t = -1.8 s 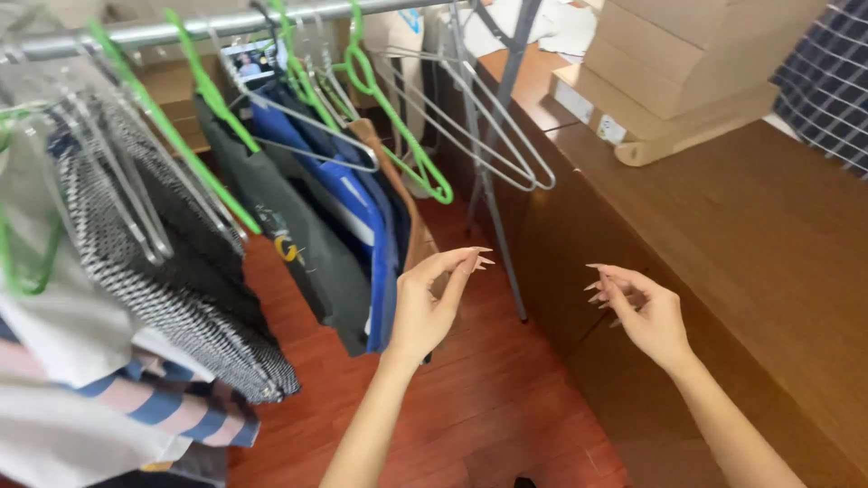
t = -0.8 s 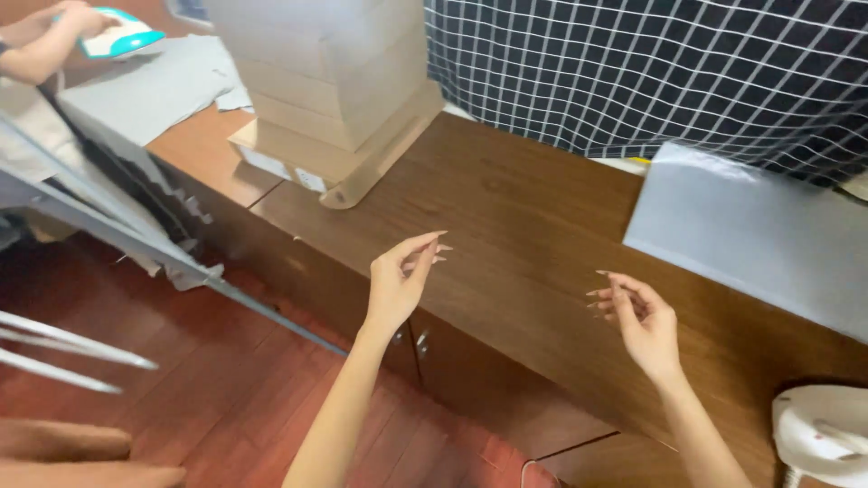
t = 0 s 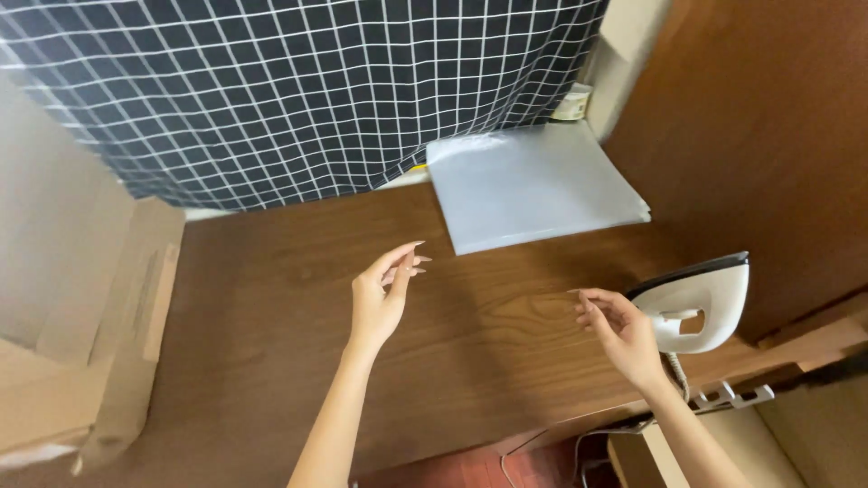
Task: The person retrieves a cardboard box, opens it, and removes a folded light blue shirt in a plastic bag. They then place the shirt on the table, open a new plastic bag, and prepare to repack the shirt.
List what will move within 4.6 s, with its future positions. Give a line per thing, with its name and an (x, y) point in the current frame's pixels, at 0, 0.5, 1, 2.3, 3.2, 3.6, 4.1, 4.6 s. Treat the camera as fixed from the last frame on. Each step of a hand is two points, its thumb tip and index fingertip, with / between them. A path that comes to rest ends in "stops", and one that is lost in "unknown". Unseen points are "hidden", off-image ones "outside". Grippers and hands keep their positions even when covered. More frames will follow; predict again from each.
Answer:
flat brown cardboard box with hinged lid: (726, 447) (726, 447) (726, 447) (726, 447) outside outside outside outside
left hand: (414, 258)/(418, 243) (481, 255)/(494, 248) (663, 344)/(677, 341) (670, 460)/(671, 444) (659, 439)/(639, 422) (682, 444)/(653, 426) (698, 461)/(672, 440) (772, 463)/(735, 438)
right hand: (589, 308)/(581, 292) (647, 398)/(641, 381) outside outside outside outside outside outside

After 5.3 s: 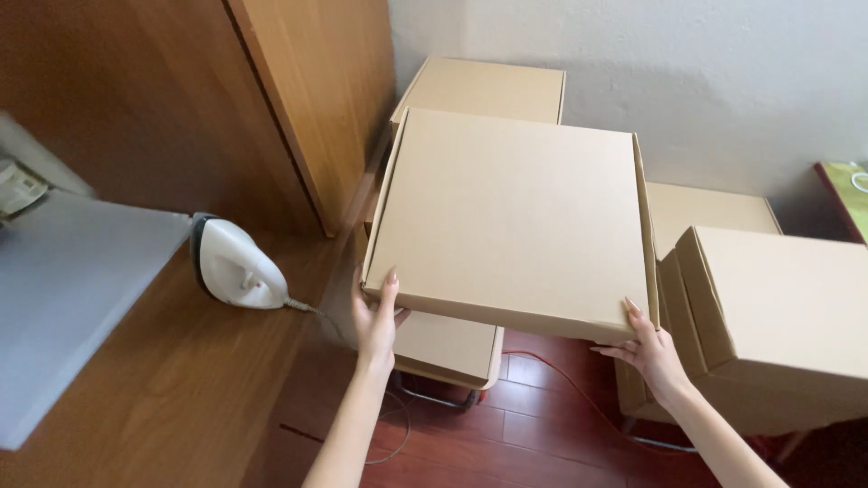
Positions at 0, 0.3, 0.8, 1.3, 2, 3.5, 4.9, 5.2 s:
flat brown cardboard box with hinged lid: (513, 217) (526, 213) (422, 258) (205, 413) outside outside outside outside
left hand: (392, 277)/(364, 264) (424, 311)/(372, 303) outside/(283, 474) outside outside outside unknown
right hand: (634, 312)/(624, 299) (678, 300)/(657, 281) (609, 304)/(583, 284) (437, 372)/(415, 343) outside/(172, 467) outside outside outside

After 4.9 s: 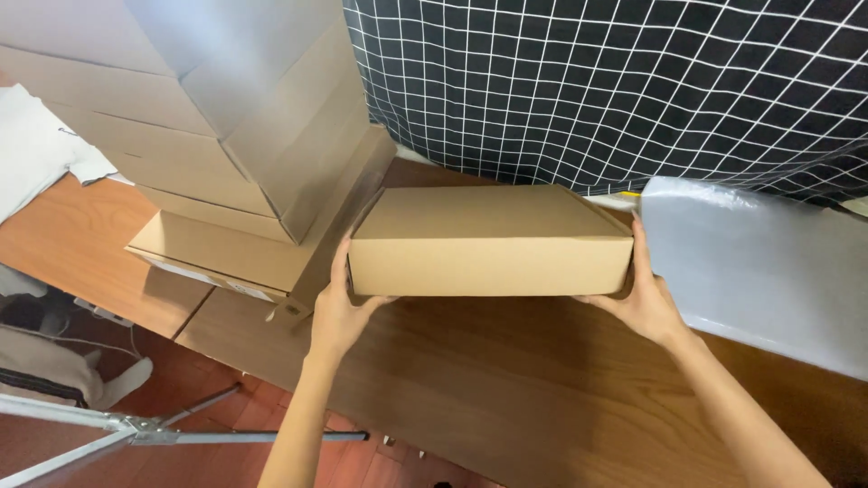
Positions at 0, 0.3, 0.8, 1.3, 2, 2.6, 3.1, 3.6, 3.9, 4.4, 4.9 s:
flat brown cardboard box with hinged lid: (490, 237) (491, 236) (491, 235) (488, 246) (487, 261) (484, 258) (481, 194) (476, 194) (479, 199) stops
left hand: (393, 296)/(343, 233) (398, 296)/(348, 227) (382, 275)/(352, 223) (361, 227)/(353, 239) (365, 247)/(359, 261) (328, 203)/(307, 159) (396, 140)/(345, 97) (413, 198)/(373, 164) (402, 221)/(364, 186) (402, 198)/(369, 164) (392, 235)/(377, 207)
right hand: (578, 299)/(640, 212) (585, 297)/(639, 211) (634, 258)/(611, 250) (655, 237)/(649, 224) (641, 253)/(633, 242) (690, 227)/(688, 173) (634, 92)/(674, 44) (587, 146)/(614, 123) (598, 173)/(625, 144) (558, 181)/(602, 154) (567, 213)/(578, 185)

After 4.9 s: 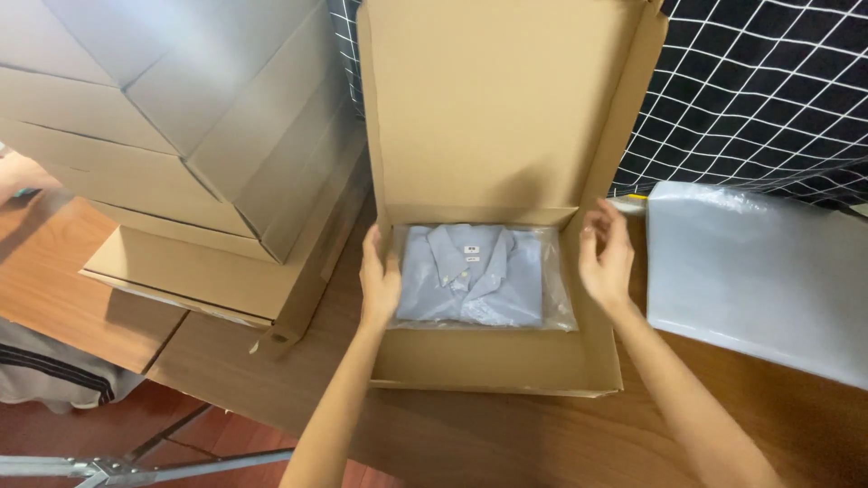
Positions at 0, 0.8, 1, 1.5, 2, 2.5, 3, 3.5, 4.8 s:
folded light blue shirt in a clear plastic bag: (475, 277) (479, 278) (477, 277) (477, 282) (477, 282) (475, 282) (477, 285) (481, 278) (741, 400)
left hand: (392, 256)/(374, 225) (412, 269)/(392, 267) (412, 268)/(395, 279) (418, 277)/(406, 296) (421, 279)/(399, 286) (415, 270)/(409, 285) (402, 273)/(402, 284) (395, 270)/(396, 272) (685, 359)/(651, 358)
right hand: (588, 230)/(601, 200) (544, 266)/(572, 269) (535, 269)/(559, 276) (540, 264)/(570, 274) (524, 268)/(554, 277) (516, 265)/(560, 261) (535, 267)/(549, 275) (567, 261)/(575, 264) outside

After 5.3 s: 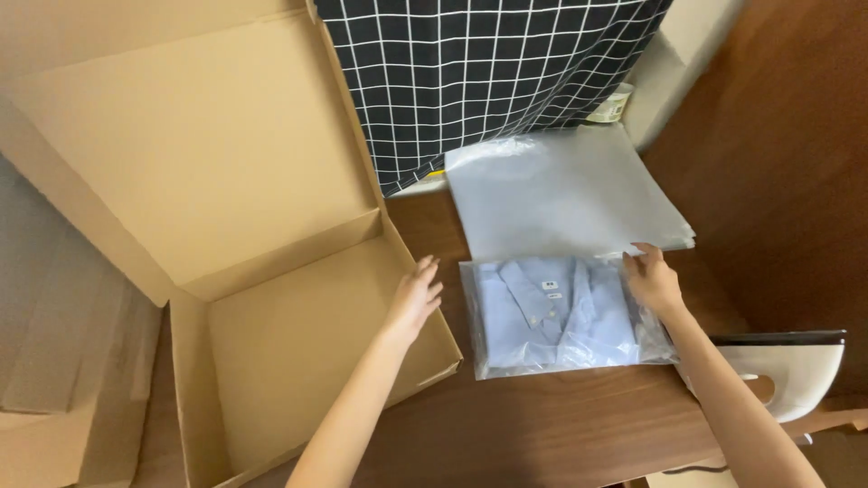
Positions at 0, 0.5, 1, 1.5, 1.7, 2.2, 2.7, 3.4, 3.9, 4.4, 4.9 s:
flat brown cardboard box with hinged lid: (282, 252) (282, 252) (284, 249) (282, 254) (284, 259) (269, 310) (293, 323) (298, 303) stops
folded light blue shirt in a clear plastic bag: (563, 314) (546, 331) stops
left hand: (435, 261)/(428, 258) (217, 272)/(189, 256) (150, 266)/(85, 252) (161, 300)/(95, 282) (148, 320)/(89, 294) outside outside/(28, 364) (145, 400)/(151, 411) (120, 411)/(136, 421) outside/(15, 374) outside
right hand: (624, 256)/(636, 249) (478, 219)/(477, 197) (352, 184)/(365, 141) (348, 207)/(372, 158) (362, 221)/(369, 196) (437, 167)/(409, 128) (428, 188)/(428, 162) (416, 271)/(417, 258) (425, 261)/(428, 247) (436, 211)/(421, 185) (455, 197)/(428, 164)

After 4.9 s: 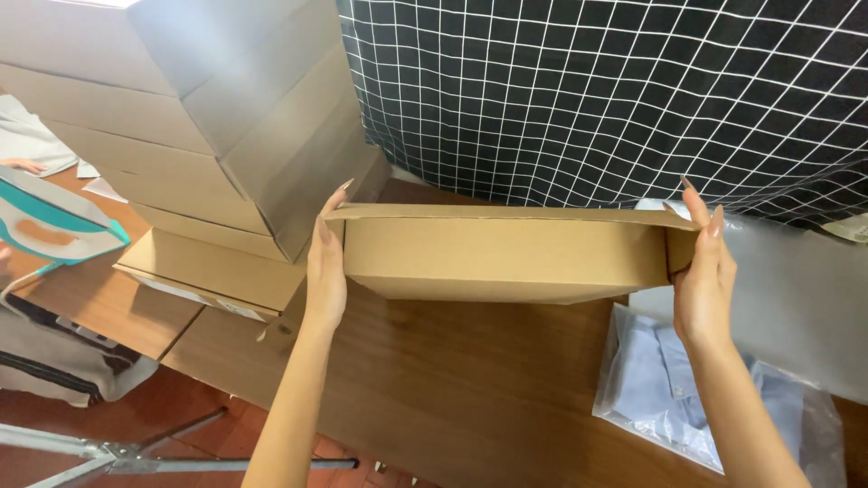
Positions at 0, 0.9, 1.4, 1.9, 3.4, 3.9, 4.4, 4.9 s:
flat brown cardboard box with hinged lid: (505, 252) (502, 240) (500, 260) (485, 281) (736, 234) outside hidden hidden
left hand: (318, 221)/(347, 187) (365, 232)/(344, 205) (361, 264)/(350, 237) (343, 272)/(361, 309) (531, 249)/(530, 236) (684, 338)/(701, 324) outside outside
right hand: (723, 215)/(684, 187) (667, 241)/(663, 222) (668, 263)/(663, 247) (638, 284)/(598, 309) outside outside unknown

